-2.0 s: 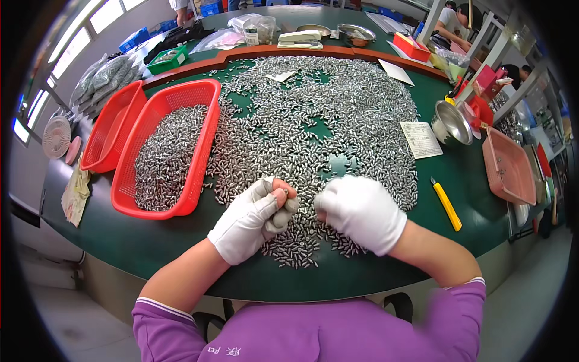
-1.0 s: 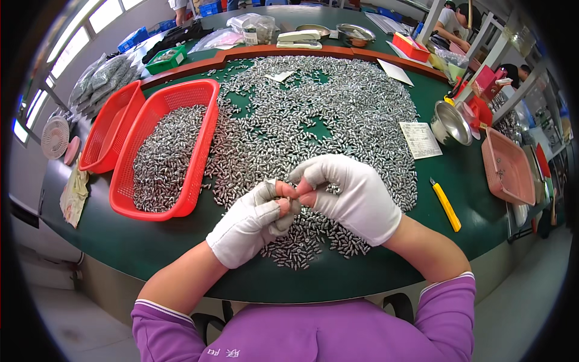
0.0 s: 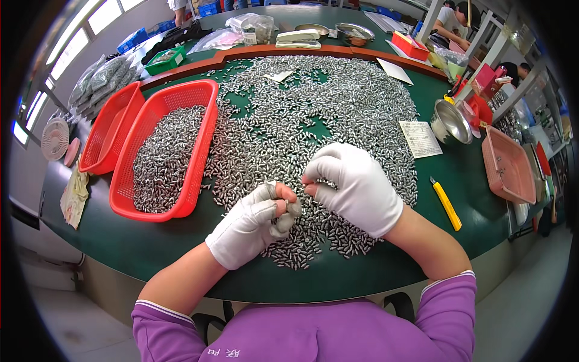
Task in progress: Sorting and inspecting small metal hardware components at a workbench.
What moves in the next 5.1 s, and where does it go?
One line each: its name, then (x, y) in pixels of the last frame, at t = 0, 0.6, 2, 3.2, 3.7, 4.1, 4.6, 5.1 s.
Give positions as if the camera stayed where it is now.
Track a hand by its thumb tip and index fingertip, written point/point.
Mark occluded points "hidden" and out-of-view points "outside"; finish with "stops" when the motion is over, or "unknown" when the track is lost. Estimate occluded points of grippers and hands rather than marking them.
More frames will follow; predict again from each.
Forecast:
handful of small silver metal parts: (287, 202) (289, 198) (294, 201) (295, 205) (291, 199) (285, 192) stops
left hand: (282, 201)/(290, 197) (285, 197)/(291, 196) (289, 200)/(292, 196) (291, 208)/(284, 202) (288, 203)/(284, 199) (281, 197)/(281, 191) stops
right hand: (308, 189)/(311, 180) (316, 199)/(317, 190) (302, 200)/(284, 162) (304, 206)/(314, 202) (316, 176)/(319, 171) (314, 174)/(294, 161) (336, 152)/(326, 131) (328, 167)/(320, 139)

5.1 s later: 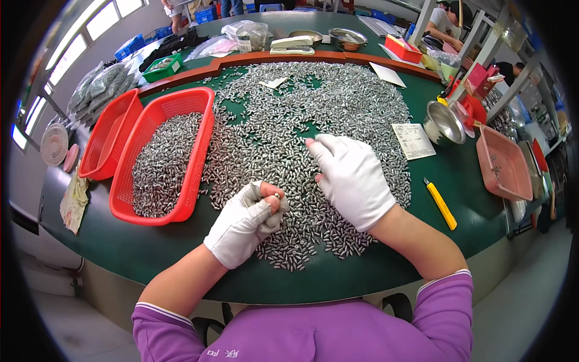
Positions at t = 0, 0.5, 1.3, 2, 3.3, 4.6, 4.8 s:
yellow utility knife: (441, 205) (441, 205) (441, 205) (438, 199) hidden (268, 282) (267, 282)
handful of small silver metal parts: (278, 195) (285, 202) (289, 198) (163, 155) (250, 269) stops
left hand: (274, 198)/(277, 194) (281, 205)/(280, 202) (280, 202)/(280, 200) (165, 157)/(162, 154) (244, 273)/(239, 270) (241, 272)/(235, 272) (242, 273)/(236, 273)
right hand: (321, 172)/(313, 146) (295, 206)/(299, 200) (304, 197)/(305, 191) (430, 202)/(440, 188) (279, 288)/(268, 269) (272, 285)/(262, 269) (273, 285)/(263, 269)

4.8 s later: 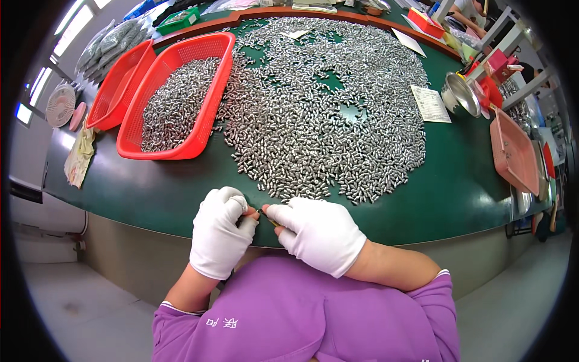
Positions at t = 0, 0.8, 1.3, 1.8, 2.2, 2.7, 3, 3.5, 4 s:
yellow utility knife: (276, 224) (408, 169) (451, 148) (449, 164) stops
handful of small silver metal parts: (258, 211) (269, 160) (279, 122) (282, 114) (292, 135) (300, 140) (298, 128) (292, 122) (293, 124)
left hand: (249, 216)/(243, 214) (247, 210)/(244, 206) (272, 125)/(276, 119) (274, 111)/(280, 107) (287, 134)/(291, 128) (305, 135)/(305, 135) (292, 127)/(289, 126) (285, 119)/(291, 125) (289, 124)/(292, 123)
right hand: (281, 230)/(271, 211) (305, 211)/(293, 178) (446, 147)/(451, 136) (311, 131)/(313, 129) (317, 111)/(317, 109) (309, 136)/(295, 122) (308, 132)/(304, 119) (324, 126)/(326, 116) (319, 127)/(324, 123)

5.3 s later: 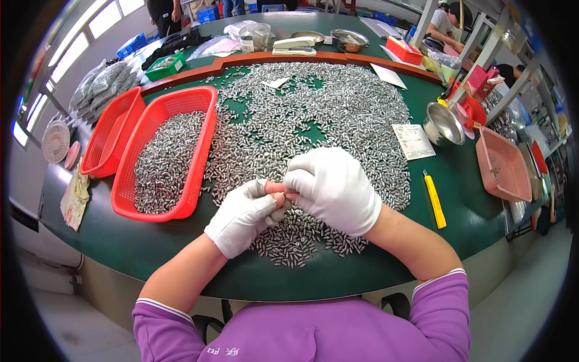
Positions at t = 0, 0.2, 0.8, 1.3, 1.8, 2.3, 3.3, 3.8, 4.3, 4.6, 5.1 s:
yellow utility knife: (434, 200) (434, 200) (434, 200) (434, 200) (434, 200) (434, 200) (324, 285) (293, 282) (282, 279) stops
handful of small silver metal parts: (285, 195) (279, 186) (278, 186) (278, 188) (278, 189) (272, 182) (254, 263) stops
left hand: (280, 193)/(281, 191) (274, 187)/(282, 185) (274, 187)/(282, 185) (275, 188)/(282, 184) (272, 184)/(280, 186) (266, 184)/(271, 183) (249, 268)/(247, 261) stops
right hand: (293, 190)/(298, 186) (327, 150)/(323, 137) (309, 195)/(309, 188) (305, 178)/(306, 171) (291, 195)/(287, 187) (351, 162)/(351, 137) (335, 291)/(329, 274) (303, 290)/(286, 267) (287, 286)/(273, 265) (286, 286)/(272, 265) (294, 279)/(278, 258)

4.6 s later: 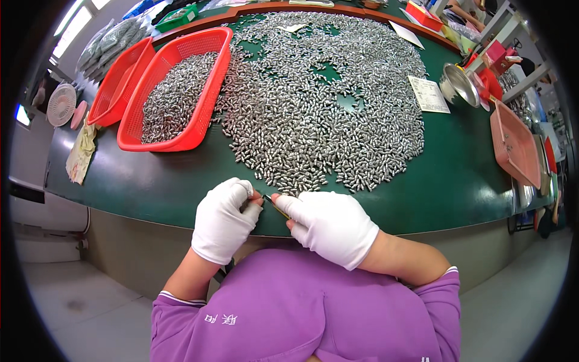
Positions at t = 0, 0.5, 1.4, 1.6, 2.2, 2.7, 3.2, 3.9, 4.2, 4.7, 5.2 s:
yellow utility knife: (287, 214) (290, 212) (447, 151) stops
handful of small silver metal parts: (263, 197) (264, 197) (277, 92) (265, 97) (287, 119) (297, 120) (288, 113) (299, 122) (300, 126) (291, 116) (281, 111)
left hand: (256, 202)/(250, 201) (257, 201)/(252, 199) (270, 89)/(272, 83) (258, 93)/(262, 89) (282, 114)/(288, 113) (293, 124)/(292, 119) (284, 113)/(292, 116) (294, 124)/(299, 119) (297, 125)/(297, 121) (287, 112)/(293, 120) (276, 109)/(280, 110)
right hand: (292, 223)/(279, 199) (301, 215)/(285, 190) (332, 147)/(328, 130) (310, 138)/(311, 130) (313, 123)/(311, 115) (304, 126)/(296, 111) (322, 123)/(320, 111) (311, 121)/(310, 112) (307, 129)/(300, 109) (317, 134)/(322, 129) (320, 137)/(323, 131)

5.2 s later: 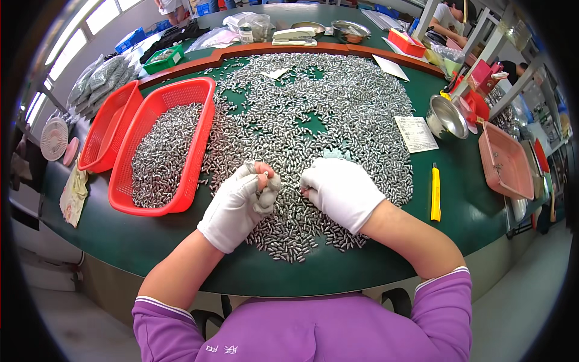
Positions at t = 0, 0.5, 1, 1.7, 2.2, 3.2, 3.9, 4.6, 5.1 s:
handful of small silver metal parts: (267, 176) (264, 177) (266, 182) (285, 191) (281, 187) (281, 185) (286, 187) stops
left hand: (261, 174)/(266, 173) (259, 172)/(270, 173) (262, 175)/(273, 173) (282, 194)/(286, 187) (281, 190)/(282, 185) (278, 183)/(284, 186) (281, 191)/(282, 185) stops
right hand: (307, 193)/(310, 186) (294, 202)/(296, 193) (300, 197)/(303, 190) (287, 201)/(275, 178) (301, 195)/(303, 187) (298, 198)/(302, 191) (293, 185)/(289, 173) (295, 186)/(293, 175) (295, 189)/(284, 165)

